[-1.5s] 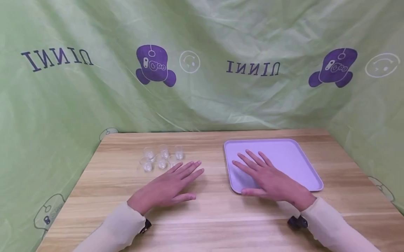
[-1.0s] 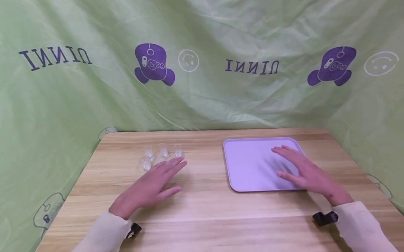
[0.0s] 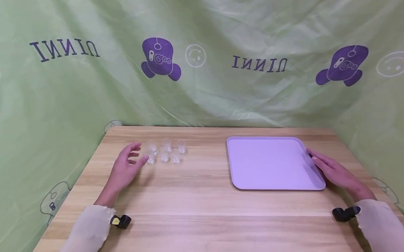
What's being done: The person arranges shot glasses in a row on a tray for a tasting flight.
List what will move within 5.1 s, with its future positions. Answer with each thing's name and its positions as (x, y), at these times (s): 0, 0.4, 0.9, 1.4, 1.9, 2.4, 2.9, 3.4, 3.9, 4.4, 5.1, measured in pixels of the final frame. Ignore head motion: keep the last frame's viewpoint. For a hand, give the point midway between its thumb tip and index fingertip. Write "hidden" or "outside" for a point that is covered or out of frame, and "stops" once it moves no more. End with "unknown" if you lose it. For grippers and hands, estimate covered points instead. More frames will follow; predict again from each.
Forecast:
small clear shot glass: (150, 157) (150, 157) (150, 157) (150, 157) (150, 157) (149, 157) (152, 154) (176, 157) (211, 159) (251, 160) (281, 162)
left hand: (143, 150) (145, 152) (147, 155) (147, 155) (149, 156) (148, 156) (152, 153) (177, 156) (213, 159) (252, 161) (281, 163)

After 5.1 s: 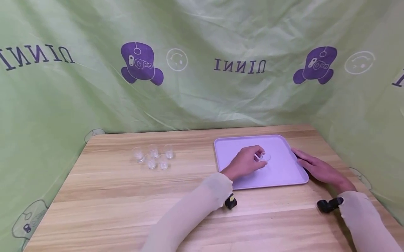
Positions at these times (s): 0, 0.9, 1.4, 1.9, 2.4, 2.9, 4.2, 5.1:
small clear shot glass: (266, 160) (273, 153) stops
left hand: (266, 160) (275, 152) (274, 152) (264, 154) (231, 160) (194, 158) (141, 164) (146, 164)

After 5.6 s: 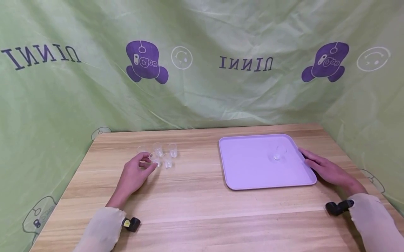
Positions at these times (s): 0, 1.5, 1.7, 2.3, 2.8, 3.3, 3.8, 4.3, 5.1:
small clear shot glass: (156, 161) (155, 162) (155, 162) (157, 157) (169, 155) (187, 152) (222, 153) (252, 156) (265, 151)
left hand: (153, 160) (154, 161) (154, 161) (158, 157) (169, 154) (189, 151) (223, 155) (253, 157) (266, 149)

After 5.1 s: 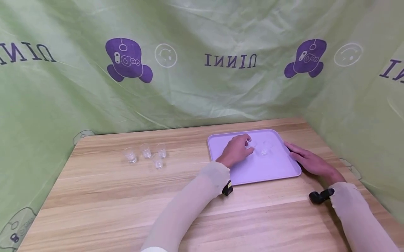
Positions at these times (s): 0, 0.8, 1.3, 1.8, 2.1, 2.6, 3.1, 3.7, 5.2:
left hand: (253, 145) (255, 142) (255, 142) (248, 144) (243, 147) (214, 154) (138, 147) (106, 159) (127, 153)

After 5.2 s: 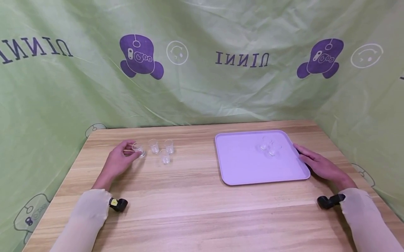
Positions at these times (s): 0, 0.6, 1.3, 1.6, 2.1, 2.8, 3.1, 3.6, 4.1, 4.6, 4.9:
small clear shot glass: (139, 150) (139, 150) (139, 150) (138, 149) (138, 145) (163, 145) (175, 146) (200, 151) (227, 151) (246, 150) (252, 150)
left hand: (137, 148) (139, 148) (138, 148) (136, 146) (140, 143) (166, 145) (177, 146) (203, 153) (229, 154) (247, 153) (254, 153)

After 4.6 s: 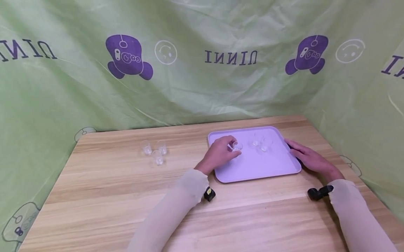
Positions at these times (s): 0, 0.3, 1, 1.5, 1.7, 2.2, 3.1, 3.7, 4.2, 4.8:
small clear shot glass: (238, 148) (244, 148) (250, 148) (255, 148) (257, 148) (260, 151) stops
left hand: (239, 150) (246, 150) (251, 149) (255, 149) (256, 149) (259, 154) (240, 148) (198, 144) (167, 140) (138, 135)

